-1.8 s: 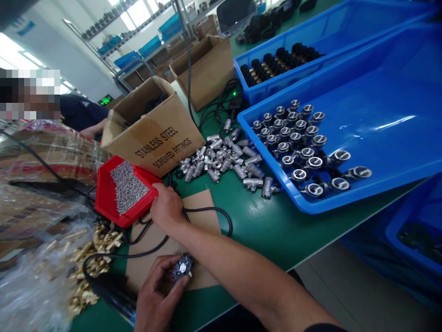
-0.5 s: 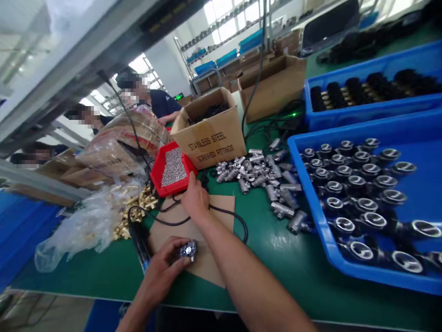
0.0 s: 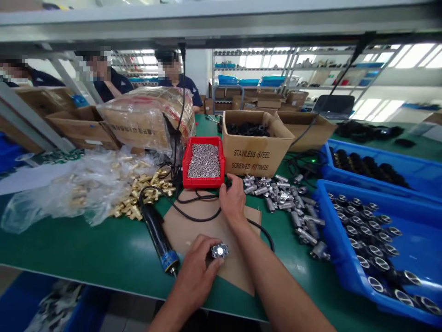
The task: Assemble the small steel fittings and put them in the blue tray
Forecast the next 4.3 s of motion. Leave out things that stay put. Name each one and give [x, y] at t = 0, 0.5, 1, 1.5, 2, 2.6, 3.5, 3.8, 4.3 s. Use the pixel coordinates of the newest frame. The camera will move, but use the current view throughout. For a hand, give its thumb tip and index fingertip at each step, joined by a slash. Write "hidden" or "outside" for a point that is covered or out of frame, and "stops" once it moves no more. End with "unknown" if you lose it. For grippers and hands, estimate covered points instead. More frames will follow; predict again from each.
left hand: [219, 260]/[224, 247] [214, 260]/[220, 245] [215, 258]/[220, 244] [216, 257]/[221, 242] [217, 256]/[223, 242] [215, 257]/[222, 241] [214, 257]/[219, 241] stops
right hand: [225, 186]/[227, 176] [208, 164]/[205, 161] [203, 163]/[203, 162] [223, 216]/[224, 218] [228, 240]/[229, 239] [223, 239]/[221, 238] [220, 233]/[219, 233] stops

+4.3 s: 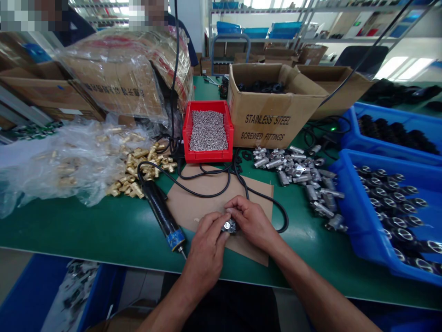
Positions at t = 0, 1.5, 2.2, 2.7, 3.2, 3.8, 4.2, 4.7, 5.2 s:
left hand: [225, 232]/[233, 215] [228, 239]/[232, 235] [221, 239]/[229, 226] [229, 243]/[225, 223] [221, 235]/[224, 226] stops
right hand: [229, 209]/[226, 210] [226, 206]/[223, 207] [222, 206]/[219, 208] [223, 207]/[222, 209] [222, 209]/[222, 210] [229, 228]/[230, 232] [228, 230]/[230, 233] [224, 224]/[227, 219] [204, 139]/[206, 135]

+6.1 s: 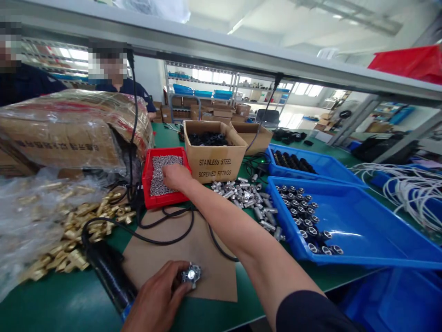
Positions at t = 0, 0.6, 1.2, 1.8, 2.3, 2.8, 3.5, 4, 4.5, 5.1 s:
steel fitting with black plate: [191, 275] [191, 274] [187, 276] [184, 278] [190, 274] [191, 274] [189, 274] [181, 280] [185, 271] [186, 275]
left hand: [186, 281]/[191, 273] [185, 282]/[190, 271] [185, 283]/[187, 276] [183, 284]/[185, 274] [185, 283]/[187, 271] [186, 282]/[190, 272] [185, 283]/[188, 271] [184, 284]/[185, 277] [185, 284]/[187, 274] [172, 281]/[179, 265]
right hand: [163, 180]/[165, 173] [187, 231]/[184, 232] [187, 271]/[188, 270] [182, 273]/[189, 266] [161, 183]/[160, 182] [167, 183]/[168, 179] [179, 224]/[175, 224] [182, 278]/[183, 284] [182, 278]/[184, 265] [186, 291]/[183, 272]

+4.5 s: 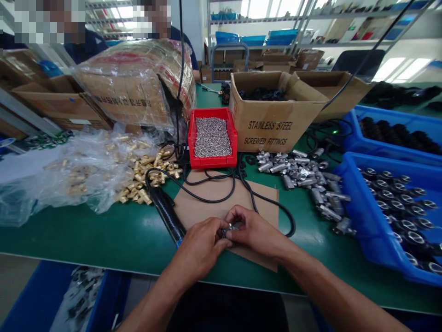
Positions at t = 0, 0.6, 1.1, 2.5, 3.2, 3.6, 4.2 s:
steel fitting with black plate: [228, 231] [229, 234] [228, 221] [231, 219] [235, 219] [237, 220] [238, 220]
black and blue electric screwdriver: [168, 217] [168, 217] [167, 218] [171, 188] [182, 179] [188, 181] [190, 181]
left hand: [227, 241]/[230, 234] [216, 234]/[223, 224] [177, 207]/[166, 197] [227, 198]/[218, 184] [229, 189]/[219, 171] [236, 192]/[230, 175] [241, 196]/[235, 178]
right hand: [225, 235]/[227, 225] [229, 247]/[226, 230] [225, 229]/[224, 217] stops

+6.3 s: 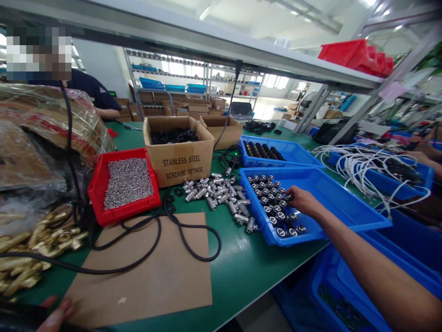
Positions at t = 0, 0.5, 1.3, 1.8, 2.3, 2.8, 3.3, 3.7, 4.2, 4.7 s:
small steel fitting: hidden hidden [150, 283] [167, 275] [162, 275] [154, 283] [152, 285] stops
small black plate: hidden hidden hidden hidden [151, 273] [152, 282] stops
right hand: [289, 203]/[285, 195] [220, 195]/[211, 184] [150, 286]/[138, 278] [168, 282]/[149, 277] [165, 286]/[156, 270] [162, 296]/[149, 254] [159, 297]/[146, 256] [146, 251]/[131, 230] [120, 192]/[124, 188] [115, 204]/[117, 202]

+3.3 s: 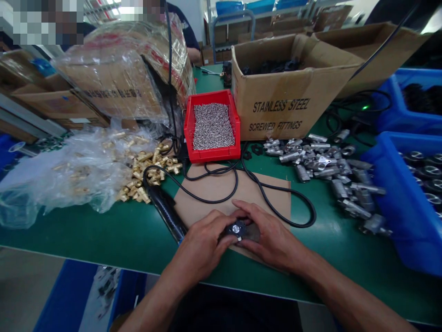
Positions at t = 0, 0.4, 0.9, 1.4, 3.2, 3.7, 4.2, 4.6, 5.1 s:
left hand: [234, 237]/[241, 223] [236, 237]/[239, 223] [235, 239]/[239, 225] [234, 239]/[237, 225] [235, 234]/[237, 224] [236, 233]/[238, 225] [232, 237]/[234, 230] [232, 237]/[230, 232] [232, 238]/[230, 232]
right hand: [240, 241]/[232, 203] [236, 199]/[222, 174] [207, 136]/[209, 132] [208, 144]/[209, 143] unknown

